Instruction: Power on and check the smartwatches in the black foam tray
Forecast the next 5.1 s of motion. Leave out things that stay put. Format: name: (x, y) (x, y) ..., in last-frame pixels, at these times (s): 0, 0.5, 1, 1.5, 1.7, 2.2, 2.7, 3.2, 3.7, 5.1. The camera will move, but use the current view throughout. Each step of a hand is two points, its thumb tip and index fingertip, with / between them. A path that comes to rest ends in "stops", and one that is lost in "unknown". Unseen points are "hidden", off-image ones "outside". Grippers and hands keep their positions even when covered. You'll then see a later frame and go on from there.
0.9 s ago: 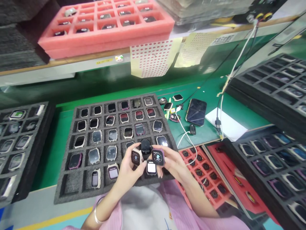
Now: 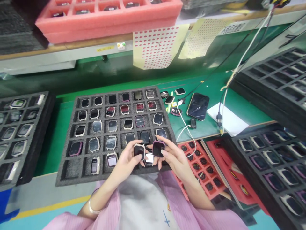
purple-cased smartwatch: (159, 149) (157, 155) (156, 156) (155, 157) (155, 157) (155, 156) (156, 154) (158, 155) (154, 151) (160, 164)
left hand: (142, 154)/(142, 141) (145, 157)/(144, 145) (144, 158)/(144, 147) (144, 158)/(144, 147) (143, 158)/(143, 147) (143, 156)/(142, 146) (140, 156)/(142, 142) (135, 154)/(141, 142) (142, 158)/(140, 145) unknown
right hand: (162, 150)/(156, 136) (157, 160)/(151, 145) (157, 160)/(150, 146) (155, 161)/(150, 147) (155, 161)/(149, 148) (155, 161)/(150, 148) (158, 157)/(152, 142) (159, 153)/(153, 141) (157, 155)/(152, 139) (159, 173)/(153, 153)

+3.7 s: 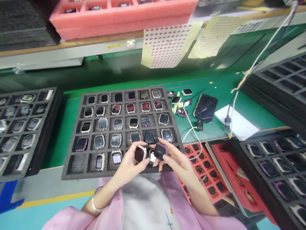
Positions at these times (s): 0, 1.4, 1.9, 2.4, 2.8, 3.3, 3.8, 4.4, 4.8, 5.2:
purple-cased smartwatch: (161, 151) (167, 165) (167, 164) (163, 159) (164, 155) (163, 155) (160, 156) (160, 158) stops
right hand: (163, 156)/(159, 140) (166, 174)/(159, 154) (166, 174)/(159, 154) (163, 164)/(157, 147) (164, 156)/(159, 140) (164, 155)/(160, 138) (160, 160)/(156, 146) (161, 163)/(154, 148) stops

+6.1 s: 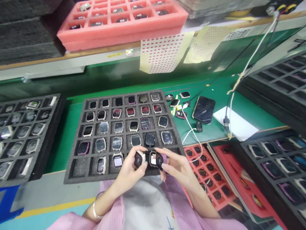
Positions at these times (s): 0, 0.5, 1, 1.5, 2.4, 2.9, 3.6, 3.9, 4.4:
left hand: (146, 161)/(145, 150) (146, 161)/(147, 145) (142, 158)/(146, 146) (148, 163)/(148, 150) (148, 163)/(148, 151) (148, 163)/(147, 151) (150, 166)/(150, 155) (148, 164)/(148, 152) (146, 162)/(144, 150)
right hand: (161, 164)/(155, 149) (164, 160)/(157, 147) (165, 157)/(159, 144) (162, 161)/(158, 148) (160, 163)/(155, 148) stops

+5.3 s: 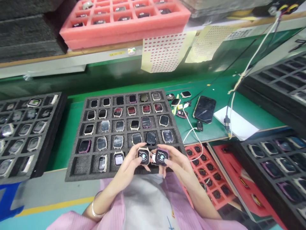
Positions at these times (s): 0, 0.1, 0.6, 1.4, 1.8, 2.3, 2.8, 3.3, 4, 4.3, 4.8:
cream-cased smartwatch: (143, 156) (144, 157) (145, 157) (140, 152) (135, 142) (138, 150) (138, 150) (137, 150) (139, 147) stops
purple-cased smartwatch: (162, 157) (163, 157) (165, 156) (159, 151) (153, 141) (153, 145) (154, 147) (154, 147) (156, 145) stops
left hand: (142, 155)/(146, 143) (142, 155)/(147, 144) (144, 156)/(148, 145) (146, 154)/(145, 144) (142, 143)/(140, 134) (144, 150)/(143, 142) (144, 150)/(143, 142) (143, 151)/(141, 142) (138, 147)/(141, 135) (138, 147)/(142, 135) (144, 151)/(142, 139)
right hand: (164, 159)/(159, 145) (164, 157)/(160, 144) (165, 154)/(161, 140) (161, 154)/(155, 139) (155, 143)/(150, 131) (155, 147)/(150, 135) (155, 150)/(150, 137) (155, 151)/(151, 138) (158, 145)/(153, 133) stops

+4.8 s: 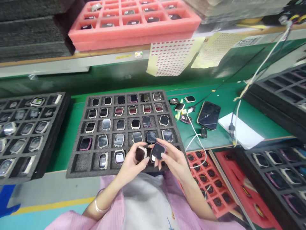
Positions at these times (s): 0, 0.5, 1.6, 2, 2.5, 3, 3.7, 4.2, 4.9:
left hand: (147, 157)/(146, 144) (149, 156)/(148, 146) (148, 158)/(148, 148) (148, 157)/(146, 148) (146, 154)/(146, 140) (143, 152)/(146, 140) (148, 157)/(146, 146) stops
right hand: (161, 154)/(157, 139) (159, 156)/(155, 141) (158, 159)/(154, 145) (159, 160)/(154, 146) (163, 155)/(157, 141) (164, 152)/(158, 140) (160, 158)/(157, 143) (159, 158)/(156, 143) (158, 159)/(155, 145)

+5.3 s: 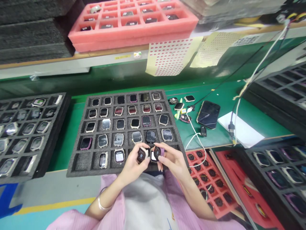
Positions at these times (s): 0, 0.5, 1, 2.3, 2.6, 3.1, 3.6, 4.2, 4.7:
cream-cased smartwatch: (142, 155) (142, 154) (141, 153) (143, 151) (144, 151) (144, 154) (143, 155) (139, 155) (138, 159)
purple-cased smartwatch: (159, 153) (159, 154) (159, 154) (161, 151) (162, 151) (169, 154) (172, 153) stops
silver-cased smartwatch: (167, 135) (167, 135) (167, 135) (167, 135) (167, 135) (167, 135) (167, 135) (168, 137) (184, 120)
left hand: (149, 156)/(148, 147) (148, 155)/(147, 145) (148, 155)/(146, 145) (142, 151)/(145, 139) (142, 152)/(145, 140) (144, 156)/(146, 143) (145, 153)/(146, 144) (144, 161)/(140, 141) (155, 144)/(152, 142)
right hand: (158, 157)/(155, 143) (159, 156)/(155, 143) (159, 158)/(155, 144) (163, 151)/(159, 136) (163, 151)/(159, 137) (166, 161)/(165, 139) (174, 143)/(169, 135) (166, 137)/(169, 136) (181, 123)/(178, 112)

